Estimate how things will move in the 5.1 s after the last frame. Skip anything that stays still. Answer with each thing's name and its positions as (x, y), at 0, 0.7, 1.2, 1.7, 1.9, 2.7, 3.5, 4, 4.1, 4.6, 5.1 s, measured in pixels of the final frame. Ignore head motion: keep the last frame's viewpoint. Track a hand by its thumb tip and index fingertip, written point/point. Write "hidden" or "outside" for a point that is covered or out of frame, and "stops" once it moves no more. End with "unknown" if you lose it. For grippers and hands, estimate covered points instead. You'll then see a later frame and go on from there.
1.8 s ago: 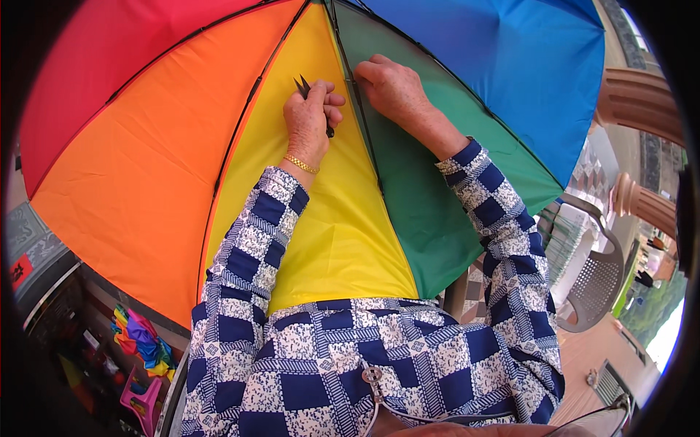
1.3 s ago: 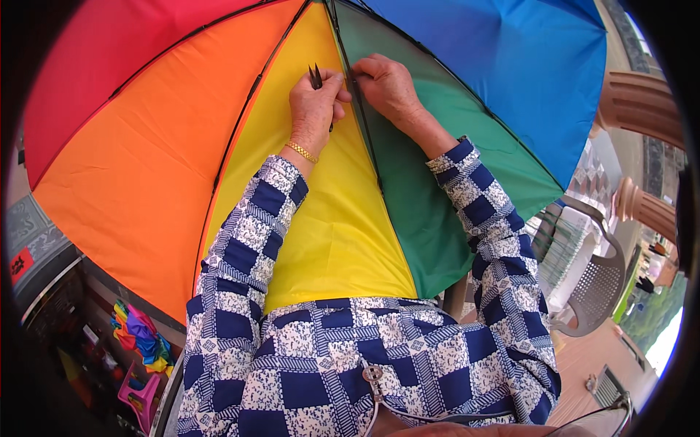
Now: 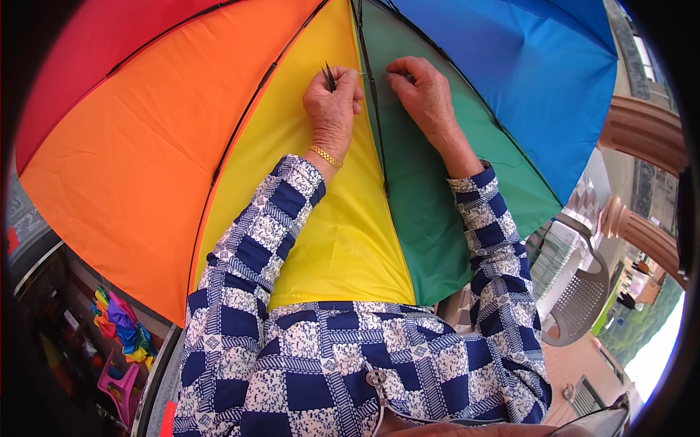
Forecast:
black thread snips: hidden (344, 80) (322, 89) (327, 88) (326, 88) (326, 87) (330, 86) (323, 83) (321, 91) (324, 83) (333, 80)
sewing needle with thread: hidden (368, 70) (551, 67) (411, 67) (374, 77) (373, 74) (362, 75) (351, 74) (346, 73) (354, 72) (362, 72)
right hand: (395, 76)/(395, 67) (379, 76)/(377, 69) (542, 68)/(536, 63) (422, 68)/(420, 63) (385, 77)/(382, 72) (386, 72)/(384, 70) (375, 72)/(370, 68) (380, 77)/(380, 73) (388, 83)/(388, 78) (391, 96)/(388, 91) (390, 97)/(388, 94)

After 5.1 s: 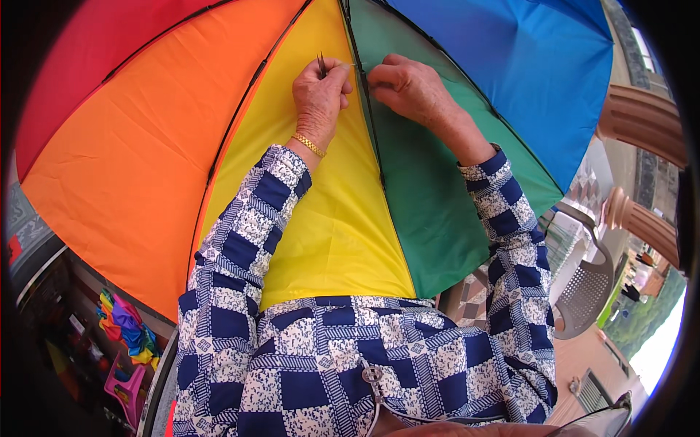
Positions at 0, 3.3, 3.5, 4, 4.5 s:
right hand: (382, 89)/(380, 86) (385, 70)/(377, 55) (379, 75)/(373, 67) (386, 65)/(379, 61) (379, 60)/(376, 57)

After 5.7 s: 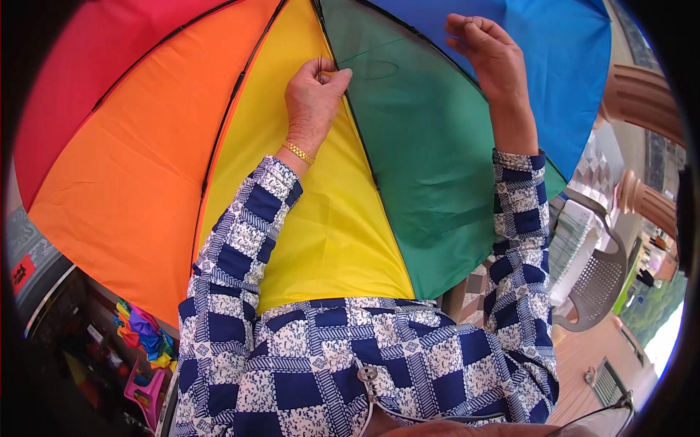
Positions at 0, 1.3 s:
sewing needle with thread: (451, 24) (511, 39)
right hand: (468, 22)/(462, 21) (519, 44)/(512, 39)

